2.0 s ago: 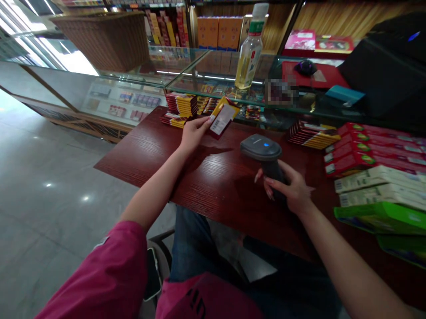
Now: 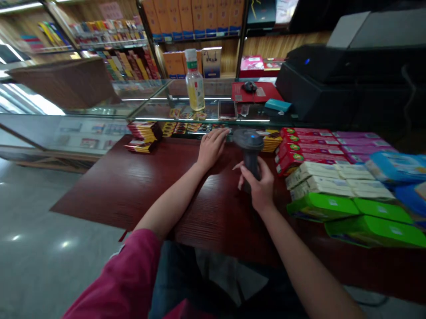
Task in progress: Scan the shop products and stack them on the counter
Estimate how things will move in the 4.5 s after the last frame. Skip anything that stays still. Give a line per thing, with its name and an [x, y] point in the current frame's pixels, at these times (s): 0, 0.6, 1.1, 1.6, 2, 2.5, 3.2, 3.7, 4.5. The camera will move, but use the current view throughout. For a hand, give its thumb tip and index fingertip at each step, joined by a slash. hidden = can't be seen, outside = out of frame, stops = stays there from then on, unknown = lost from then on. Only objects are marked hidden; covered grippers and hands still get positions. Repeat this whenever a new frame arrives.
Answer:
black handheld barcode scanner: [250, 152] [226, 165] [214, 176] [214, 178] [247, 151] [293, 151] [255, 153] [255, 157] [210, 178]
yellow and red snack packet: [138, 144] [145, 145] [188, 160] [189, 163] [208, 138] [272, 133] hidden hidden [244, 137]
yellow and red snack packet: hidden hidden [138, 147] [138, 147] [138, 147] [138, 147] [137, 145] [170, 149] [195, 160]
left hand: [221, 141]/[227, 131] [142, 152]/[150, 145] [187, 151]/[188, 155] [190, 155]/[190, 159] [206, 140]/[208, 135] [263, 142]/[271, 136] [156, 145]/[153, 130] [166, 153]/[172, 151] [188, 156]/[192, 156]
right hand: [238, 165]/[242, 161] [224, 174]/[221, 175] [212, 193]/[214, 184] [211, 194]/[214, 185] [239, 164]/[245, 161] [274, 158]/[281, 154] [240, 164]/[249, 164] [243, 161]/[250, 164] [207, 196]/[211, 185]

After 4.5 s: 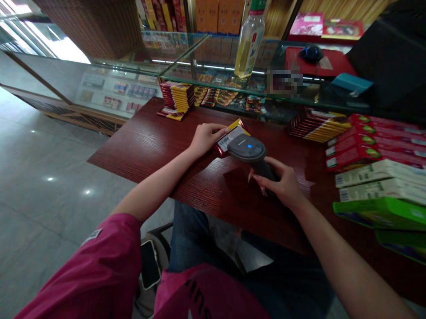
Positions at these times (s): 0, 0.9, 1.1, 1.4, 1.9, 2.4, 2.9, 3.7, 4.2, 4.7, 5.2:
black handheld barcode scanner: [254, 158] [362, 139] [414, 150] outside [321, 136] [275, 148] [268, 153] [272, 153] [375, 162] [353, 159] [280, 148]
yellow and red snack packet: [230, 136] [320, 99] [336, 114] [333, 113] [329, 113] stops
yellow and red snack packet: [170, 114] [170, 114] [170, 114] [170, 114] [170, 114] [191, 119] [215, 120] [234, 134] [316, 153] [314, 147] [309, 147]
left hand: [227, 130]/[230, 131] [305, 106]/[315, 98] [321, 122]/[333, 118] [324, 125]/[334, 116] [203, 117]/[209, 105] [184, 128]/[188, 120] [204, 119]/[207, 121] [226, 132]/[228, 130] [288, 153]/[302, 151] [286, 148]/[306, 142] [169, 100]/[167, 78]
right hand: [250, 176]/[252, 165] [330, 148]/[338, 151] [376, 151]/[379, 157] [391, 150]/[386, 159] [295, 155]/[306, 147] [270, 161]/[264, 155] [265, 171]/[256, 164] [268, 172]/[266, 162] [337, 175]/[361, 167] [323, 172]/[338, 164] [274, 160]/[269, 158]

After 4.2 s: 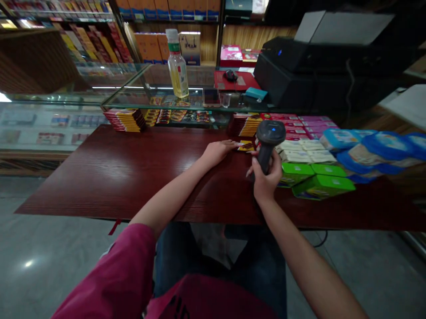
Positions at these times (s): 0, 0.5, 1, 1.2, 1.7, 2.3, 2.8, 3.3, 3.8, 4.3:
black handheld barcode scanner: [268, 144] [257, 145] [214, 148] [209, 149] [207, 152] [204, 161] [257, 158] [268, 161] [222, 153] [198, 149]
yellow and red snack packet: [244, 145] [242, 142] [236, 142] [236, 142] [236, 142] [236, 142] [236, 142] hidden hidden hidden
yellow and red snack packet: [122, 111] [122, 111] [122, 111] [121, 112] [171, 124] [189, 146] [218, 131] [242, 139] stops
left hand: [230, 150]/[240, 146] [229, 147]/[241, 139] [116, 126]/[109, 107] [121, 125]/[122, 109] [164, 123]/[165, 121] [185, 140]/[188, 139] [214, 136]/[217, 132] [243, 149]/[249, 142] [136, 127]/[137, 111] [122, 122]/[126, 118]
right hand: [251, 158]/[265, 149] [244, 158]/[253, 150] [211, 158]/[211, 157] [207, 161]/[206, 159] [205, 170]/[206, 159] [204, 177]/[206, 164] [246, 173]/[252, 167] [257, 178]/[264, 168] [219, 164]/[217, 164] [198, 158]/[197, 160]

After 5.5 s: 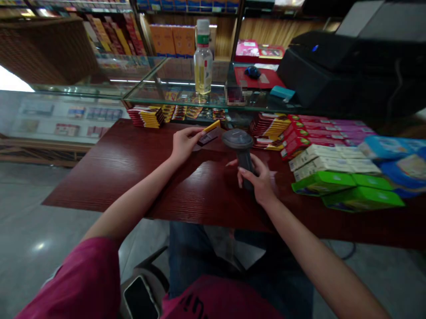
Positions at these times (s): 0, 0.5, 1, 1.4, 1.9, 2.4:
black handheld barcode scanner: [242, 151] [306, 164] [257, 155] [214, 139] [211, 143] [208, 148]
yellow and red snack packet: [209, 132] [264, 141] [271, 141] stops
yellow and red snack packet: [146, 109] [146, 109] [146, 109] [146, 110] [180, 118] [189, 132]
left hand: [207, 132]/[208, 131] [266, 146]/[269, 147] [191, 129]/[196, 115] [147, 119]/[147, 106] [170, 116]/[171, 115] [186, 129]/[186, 127]
right hand: [239, 167]/[240, 160] [294, 181]/[295, 167] [257, 167]/[250, 162] [214, 149]/[214, 149] [210, 158]/[213, 161] [210, 162]/[209, 155]

